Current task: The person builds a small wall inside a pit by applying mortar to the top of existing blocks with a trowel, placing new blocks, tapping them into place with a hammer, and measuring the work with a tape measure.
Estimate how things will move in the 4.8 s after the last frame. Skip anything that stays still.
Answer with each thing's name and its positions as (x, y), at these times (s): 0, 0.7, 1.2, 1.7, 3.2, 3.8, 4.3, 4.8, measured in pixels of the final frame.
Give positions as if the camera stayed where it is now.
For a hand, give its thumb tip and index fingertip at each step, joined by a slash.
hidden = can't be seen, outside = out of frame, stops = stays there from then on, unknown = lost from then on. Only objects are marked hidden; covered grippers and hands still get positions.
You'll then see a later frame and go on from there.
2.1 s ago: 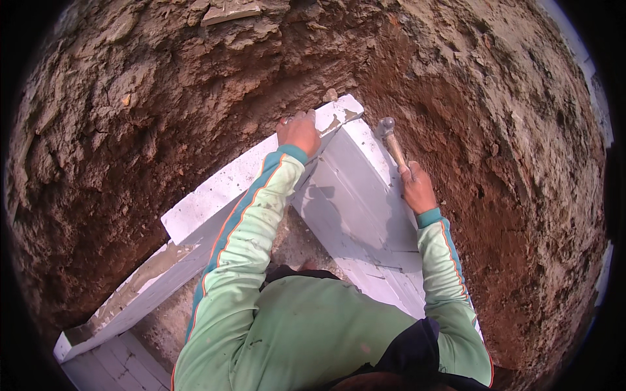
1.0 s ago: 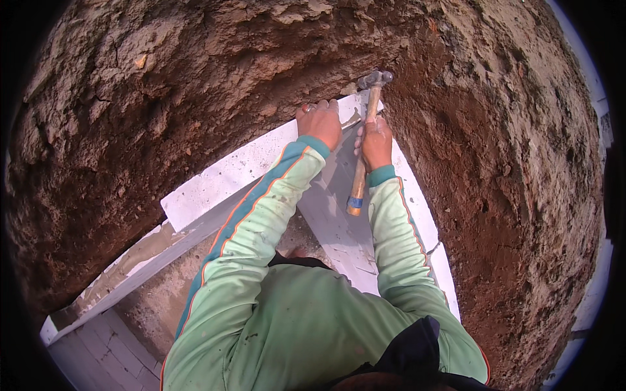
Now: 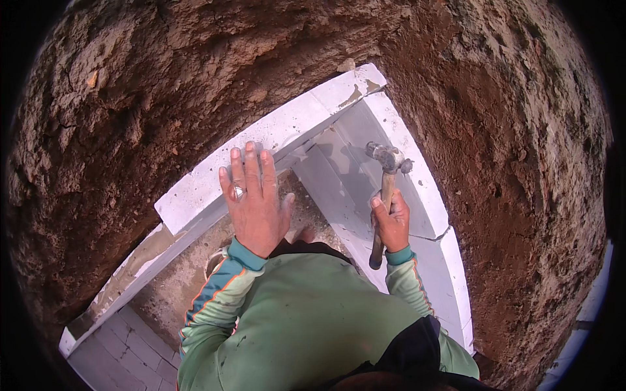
wooden-handled hammer: (385, 197) (350, 239) (336, 254) (284, 287) (261, 282) stops
orange tool bucket: hidden (248, 333) (248, 333) (248, 333) (321, 312) (305, 321) stops
white concrete block: hidden (262, 319) (262, 319) (262, 319) (265, 318) (276, 309) (291, 330) (171, 373)
left hand: (290, 199)/(271, 151) (342, 251)/(336, 227) (303, 314)/(303, 314) (278, 320)/(287, 318) (330, 302)/(327, 301) (284, 325)/(275, 332) (297, 357)/(284, 357) (170, 385)/(147, 374)
right hand: (375, 201)/(377, 200) (338, 257)/(336, 250) (321, 268)/(319, 263) (288, 294)/(285, 292) (238, 301)/(230, 304) (260, 302)/(258, 312) (269, 324)/(266, 334) (198, 356)/(168, 367)

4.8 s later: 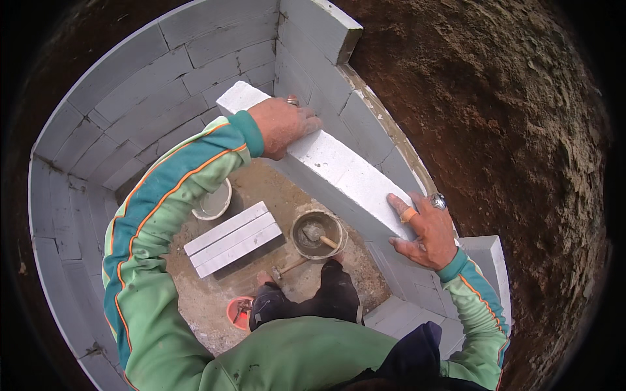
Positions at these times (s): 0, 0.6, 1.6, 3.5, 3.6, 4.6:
white concrete block: (333, 176) (408, 113) (392, 101) (405, 114) stops
left hand: (277, 148)/(314, 125) (366, 59)/(397, 59) (378, 93)/(357, 104) (277, 328)/(271, 331) (276, 338)/(272, 340) (251, 315)/(247, 318)
right hand: (398, 244)/(393, 198) (436, 146)/(439, 117) (432, 140)/(434, 115) (351, 260)/(352, 254) (349, 271)/(350, 265) (299, 299)/(299, 296)

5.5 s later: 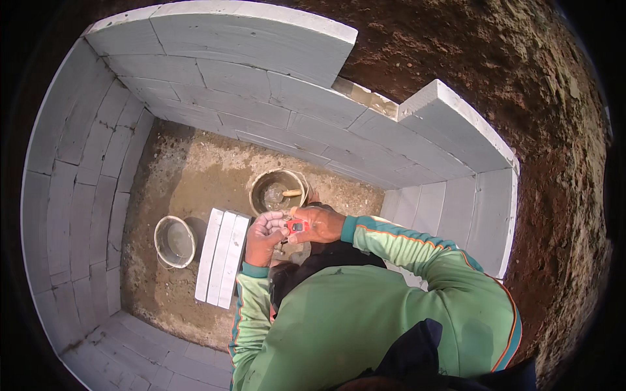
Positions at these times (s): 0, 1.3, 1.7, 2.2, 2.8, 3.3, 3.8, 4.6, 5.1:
red tape measure: (297, 227) (490, 139) (487, 137) (488, 138) (486, 136) (489, 138) (493, 142) (280, 292) (293, 296)
left hand: (286, 229)/(282, 213) (345, 40)/(346, 38) (343, 39)/(345, 37) (342, 41)/(343, 40) (337, 40)/(342, 39) (336, 41)/(344, 42) (348, 76)/(352, 68) (274, 286)/(273, 289) (305, 305)/(301, 310)
right hand: (291, 241)/(289, 225) (479, 143)/(487, 130) (477, 142)/(485, 130) (478, 142)/(486, 131) (477, 140)/(485, 129) (479, 144)/(486, 133) (482, 149)/(490, 132) (302, 269)/(301, 255) (315, 237)/(309, 232)

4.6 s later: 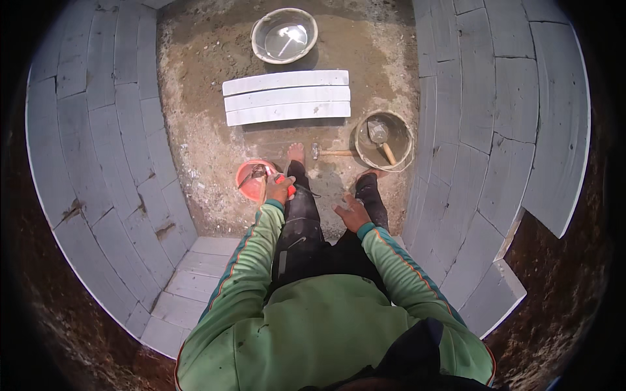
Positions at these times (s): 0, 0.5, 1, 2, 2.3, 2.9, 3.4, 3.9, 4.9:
wooden-handled hammer: (334, 152) (334, 152) (324, 160) (498, 263) (507, 259) (519, 239) (520, 248) hidden (518, 283)
red tape measure: (284, 184) (268, 185) hidden hidden hidden hidden hidden hidden hidden
left hand: (293, 178)/(285, 176) (264, 202)/(257, 200) (269, 234)/(254, 232) (552, 89)/(516, 41) unknown
right hand: (333, 207)/(342, 196) (351, 192)/(352, 183) (326, 167)/(329, 163) (498, 256)/(496, 248) (513, 255)/(510, 246) (523, 234)/(519, 224) (520, 241)/(516, 232) unknown

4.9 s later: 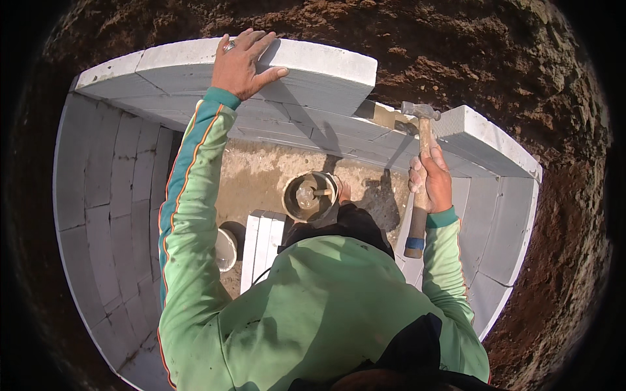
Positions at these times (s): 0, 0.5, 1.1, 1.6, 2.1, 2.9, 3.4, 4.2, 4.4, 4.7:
wooden-handled hammer: (423, 171) (388, 155) (403, 219) (406, 203) (410, 180) (393, 153) (397, 213) (396, 267) (393, 251) (385, 236)
left hand: (283, 72)/(272, 34) (282, 73)/(274, 36) (291, 92)/(250, 91) (269, 76)/(255, 98) (245, 65)/(250, 87) (247, 45)/(207, 74) (163, 46)/(146, 46) (273, 206)/(274, 203) (314, 232)/(315, 228) (258, 228)/(242, 221)
right hand: (425, 154)/(425, 134) (392, 134)/(397, 121) (398, 217)/(398, 209) (406, 214)/(407, 207) (413, 177)/(413, 173) (396, 141)/(397, 140) (385, 215)/(385, 206) (389, 270)/(391, 266) (387, 264)/(389, 260) (386, 250)/(385, 243)

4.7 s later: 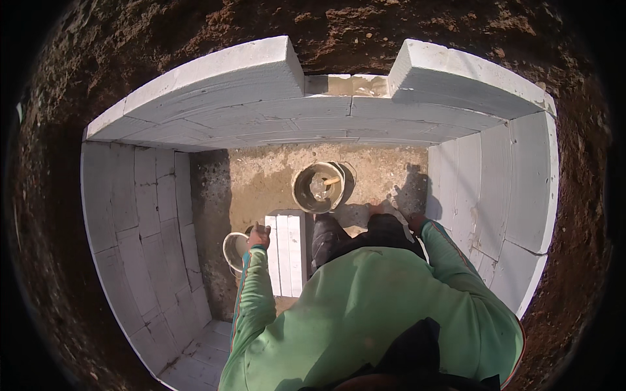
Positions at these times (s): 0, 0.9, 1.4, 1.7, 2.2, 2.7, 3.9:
wooden-handled hammer: (406, 215) (303, 254) (301, 249) stops
grey mortar bucket: (319, 187) (319, 187) (319, 187) (316, 195) (299, 227) (284, 220) (275, 214)
wooden-handled trowel: (324, 184) (324, 184) (324, 189) (327, 181) (317, 207) (301, 200) (323, 204)
left hand: (269, 226)/(255, 222) (346, 279)/(331, 277) (336, 205)/(338, 204) (330, 220)/(327, 216) (291, 265)/(288, 255) (268, 260)/(264, 241) (274, 249)/(277, 247)
right hand: (408, 231)/(407, 223) (318, 249)/(314, 248) (332, 187)/(333, 186) (336, 186)/(338, 185) (328, 219)/(324, 210) (322, 210)/(311, 198) (336, 208)/(329, 208)

